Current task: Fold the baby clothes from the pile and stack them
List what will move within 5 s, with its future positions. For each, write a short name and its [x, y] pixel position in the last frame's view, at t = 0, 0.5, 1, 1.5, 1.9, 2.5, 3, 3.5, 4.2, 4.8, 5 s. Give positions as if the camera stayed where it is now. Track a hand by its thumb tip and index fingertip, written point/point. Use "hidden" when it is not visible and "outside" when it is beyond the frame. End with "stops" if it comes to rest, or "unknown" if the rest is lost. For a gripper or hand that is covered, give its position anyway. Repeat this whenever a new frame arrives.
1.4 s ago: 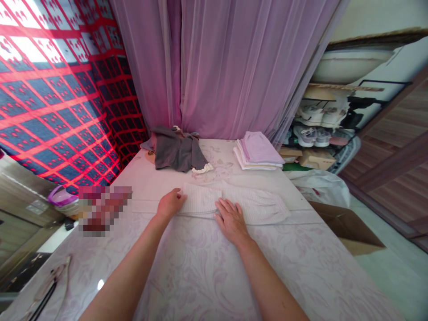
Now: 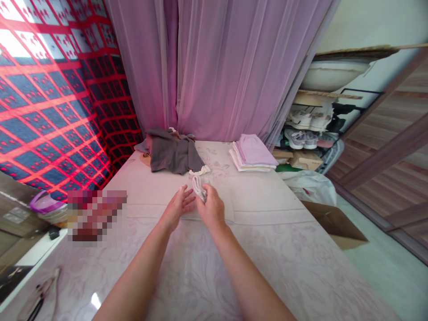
white baby pants: [214, 198] [200, 201] [201, 204] [202, 203] [204, 201] [204, 198] [205, 203] [206, 203] [204, 206] [201, 204] [200, 203]
left hand: [184, 187]/[190, 185] [183, 198]/[179, 188] [185, 195]/[180, 195] [186, 198]/[185, 193] [187, 186]/[188, 180] [207, 213]/[204, 198] [195, 214]/[191, 202] [190, 215]/[187, 204] [188, 214]/[188, 203] [187, 214]/[187, 203] [192, 215]/[190, 203]
right hand: [201, 197]/[203, 186] [200, 198]/[196, 192] [200, 203]/[201, 192] [220, 193]/[224, 185] [220, 203]/[221, 202] [213, 208]/[210, 196] [235, 207]/[230, 203] [237, 212]/[234, 203] [234, 214]/[229, 203] [218, 220]/[211, 211] [218, 219]/[210, 210]

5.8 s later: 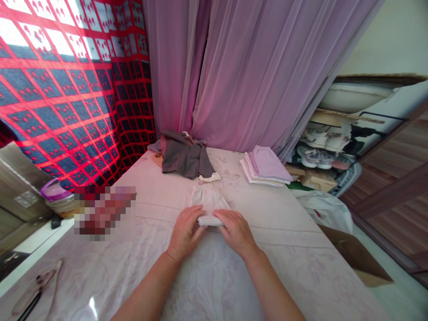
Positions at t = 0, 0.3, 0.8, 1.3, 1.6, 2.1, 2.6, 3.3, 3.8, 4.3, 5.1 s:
white baby pants: [209, 204] [238, 215] [275, 147] [267, 155] [267, 157] [269, 160] stops
left hand: [204, 224]/[205, 211] [191, 212]/[185, 197] [188, 213]/[185, 200] [188, 218]/[187, 204] [189, 218]/[188, 204] [189, 216]/[190, 204] [190, 214]/[191, 203] [190, 216]/[192, 203] [191, 217]/[196, 208] [152, 211]/[157, 206] [122, 209]/[112, 200]
right hand: [222, 223]/[211, 213] [250, 200]/[244, 198] [286, 136]/[284, 132] [274, 172]/[266, 166] [271, 175]/[267, 165] [254, 184]/[253, 174] [234, 200]/[230, 196] [228, 217]/[227, 211] stops

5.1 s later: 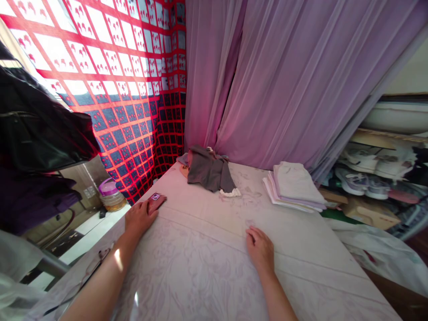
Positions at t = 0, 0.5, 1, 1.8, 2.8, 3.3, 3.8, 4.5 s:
gray leggings with lace cuffs: [209, 172] [209, 172] [209, 172] [209, 172] [209, 172] [209, 172] [215, 166] [236, 232]
left hand: [156, 210]/[148, 201] [158, 199]/[160, 198] [152, 199]/[163, 198] [151, 198]/[161, 198] [165, 205]/[160, 197] [198, 185]/[203, 178] [217, 177]/[217, 173] [275, 273]/[271, 265]
right hand: [251, 235]/[246, 231] [251, 235]/[246, 232] [251, 235]/[246, 232] [250, 235]/[245, 232] [250, 235]/[245, 232] [249, 235]/[244, 232] [251, 233]/[244, 230] [283, 250]/[271, 237]

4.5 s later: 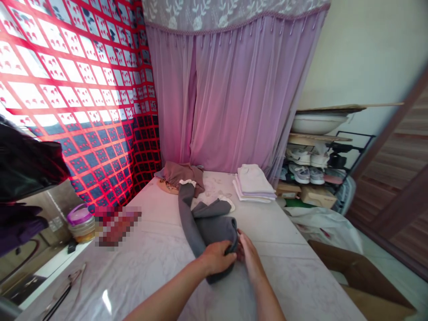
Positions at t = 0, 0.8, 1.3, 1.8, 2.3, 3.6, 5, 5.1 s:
gray leggings with lace cuffs: [207, 232] [216, 235] [221, 228] [221, 229] [220, 233] [219, 228] [215, 235] [215, 233]
left hand: [235, 257]/[234, 252] [203, 201]/[202, 199] [185, 202]/[176, 195] [170, 204]/[166, 193] [197, 195]/[195, 198] [182, 234]/[179, 238] [156, 199]/[152, 198] [159, 201]/[155, 196]
right hand: [241, 236]/[235, 230] [248, 242]/[245, 240] [259, 232]/[264, 230] [264, 235]/[270, 229] [267, 233]/[267, 227] [268, 247]/[271, 237] [255, 228]/[260, 226] [257, 228]/[261, 225]

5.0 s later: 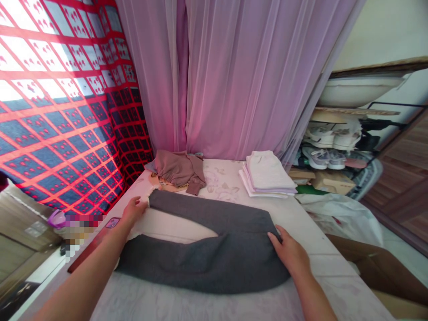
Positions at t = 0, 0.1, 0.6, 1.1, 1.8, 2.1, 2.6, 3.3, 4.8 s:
gray leggings with lace cuffs: [221, 239] [221, 237] [222, 239] [222, 239] [222, 239] [223, 241] [223, 242] [221, 248] [221, 243]
left hand: [146, 199]/[142, 197] [149, 203]/[144, 196] [183, 247]/[178, 250] [211, 253]/[213, 239] [219, 265]/[224, 259] [217, 265]/[222, 256] [216, 263]/[221, 257] [143, 242]/[144, 237] [117, 219]/[126, 222]
right hand: [271, 231]/[275, 226] [274, 232]/[277, 225] [281, 243]/[287, 236] [238, 246]/[233, 231] [219, 226]/[218, 227] [220, 223]/[218, 225] [232, 247]/[225, 239] [226, 279]/[222, 280] [287, 257]/[276, 250]

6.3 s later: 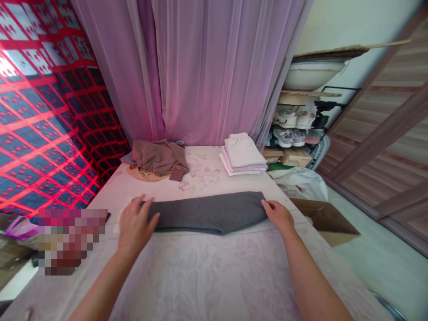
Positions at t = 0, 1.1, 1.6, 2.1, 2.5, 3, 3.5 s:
left hand: [159, 215]/[156, 203] [215, 234]/[224, 228] [179, 229]/[184, 220] [160, 220]/[167, 218] [175, 230]/[182, 223] [183, 233]/[189, 228] [183, 233]/[190, 229]
right hand: [262, 200]/[263, 204] [247, 206]/[245, 193] [238, 211]/[240, 201] [214, 214]/[211, 208] [199, 202]/[197, 199] [195, 205]/[200, 209] [196, 202]/[197, 200]

